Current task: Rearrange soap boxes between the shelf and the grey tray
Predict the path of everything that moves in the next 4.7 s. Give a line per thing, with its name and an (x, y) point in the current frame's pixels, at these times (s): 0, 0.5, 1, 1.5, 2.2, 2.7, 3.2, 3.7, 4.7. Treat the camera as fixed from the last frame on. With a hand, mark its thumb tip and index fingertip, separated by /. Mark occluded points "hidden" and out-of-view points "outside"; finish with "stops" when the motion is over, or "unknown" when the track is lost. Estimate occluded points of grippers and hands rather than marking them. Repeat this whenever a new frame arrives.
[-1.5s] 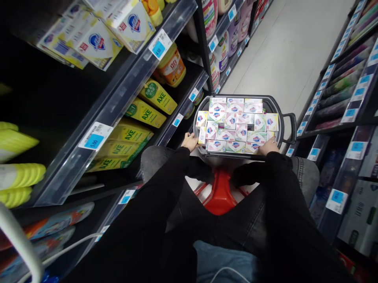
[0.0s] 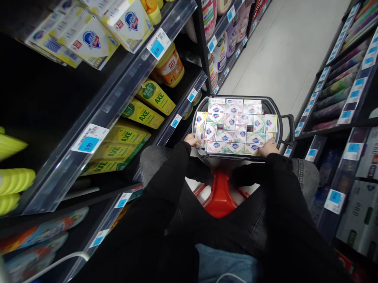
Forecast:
left hand: (202, 143)/(201, 137) (203, 143)/(196, 138) (205, 144)/(194, 137) (199, 143)/(190, 138) (204, 141)/(198, 136) (201, 148)/(200, 132) (200, 146)/(200, 134) (200, 146)/(202, 139) (199, 144)/(201, 139)
right hand: (258, 148)/(274, 138) (257, 148)/(274, 138) (257, 148)/(274, 138) (258, 149)/(273, 138) (257, 149)/(275, 138) (241, 142)/(245, 137) (203, 154)/(203, 152) (203, 154)/(204, 154) (199, 143)/(197, 136)

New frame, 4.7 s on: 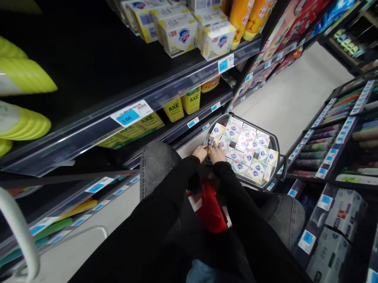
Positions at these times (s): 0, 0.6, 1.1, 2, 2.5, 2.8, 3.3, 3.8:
left hand: (207, 152)/(210, 148) (208, 154)/(212, 149) (211, 132)/(212, 129) (216, 136)/(213, 127) (213, 134)/(214, 128) (212, 147)/(206, 143) (212, 153)/(208, 148) (211, 151)/(205, 146)
right hand: (210, 152)/(209, 144) (211, 151)/(210, 145) (211, 153)/(209, 145) (272, 167)/(271, 167) (268, 168)/(267, 168) stops

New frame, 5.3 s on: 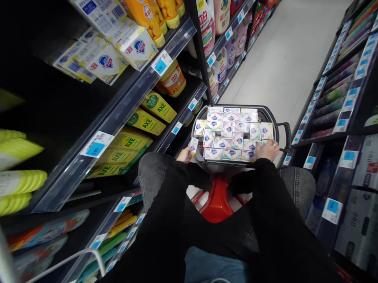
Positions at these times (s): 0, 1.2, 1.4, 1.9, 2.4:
white and yellow soap box: (193, 147) (196, 150) (203, 151) stops
left hand: (192, 148)/(193, 150) (195, 156)/(200, 150) (201, 156)/(205, 150) stops
right hand: (256, 143)/(264, 140) (233, 158)/(238, 154) (234, 161)/(240, 154) (231, 161)/(235, 152) (231, 159)/(234, 152)

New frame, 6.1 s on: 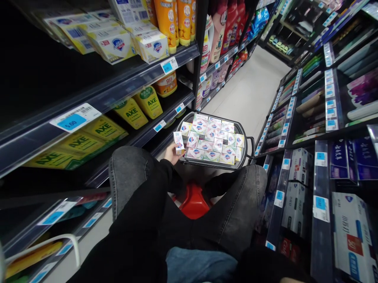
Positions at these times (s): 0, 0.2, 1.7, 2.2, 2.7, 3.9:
white and yellow soap box: (178, 142) (177, 141) (176, 138) (175, 132) (176, 129) (175, 129)
white and yellow soap box: (239, 153) (239, 153) (236, 144) (218, 130) hidden (208, 130)
left hand: (178, 146)/(180, 144) (176, 146)/(179, 143) (176, 143)/(180, 139) (174, 139)/(178, 132) (175, 136)/(180, 129) (174, 135)/(180, 130)

